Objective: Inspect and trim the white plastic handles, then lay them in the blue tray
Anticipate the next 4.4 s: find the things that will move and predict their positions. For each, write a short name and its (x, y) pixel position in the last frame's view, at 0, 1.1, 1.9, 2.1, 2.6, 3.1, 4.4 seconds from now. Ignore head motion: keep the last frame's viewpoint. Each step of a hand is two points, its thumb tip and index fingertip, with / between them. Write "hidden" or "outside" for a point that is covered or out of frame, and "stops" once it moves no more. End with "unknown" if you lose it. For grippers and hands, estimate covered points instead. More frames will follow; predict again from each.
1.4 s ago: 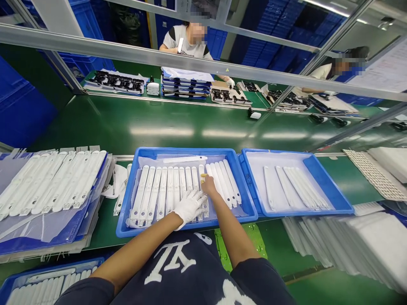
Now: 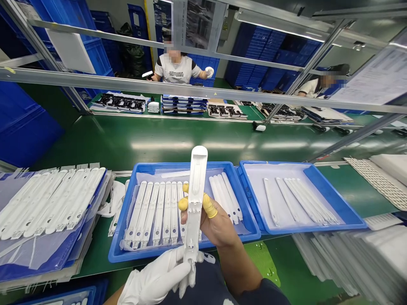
white plastic handle: (195, 208) (179, 230) (178, 185) (170, 190) (175, 195) (188, 206) (198, 199)
left hand: (192, 261)/(199, 266) (171, 221)/(182, 212) (175, 244)/(177, 215) (166, 230)/(176, 248) (167, 250)/(183, 277) (185, 250)/(188, 241) (188, 229)/(192, 214)
right hand: (205, 192)/(181, 195) (188, 213)/(168, 227) (175, 158)/(174, 152) (174, 164)/(173, 151) (175, 185)/(178, 163) (203, 189)/(178, 191) (192, 190)/(195, 182)

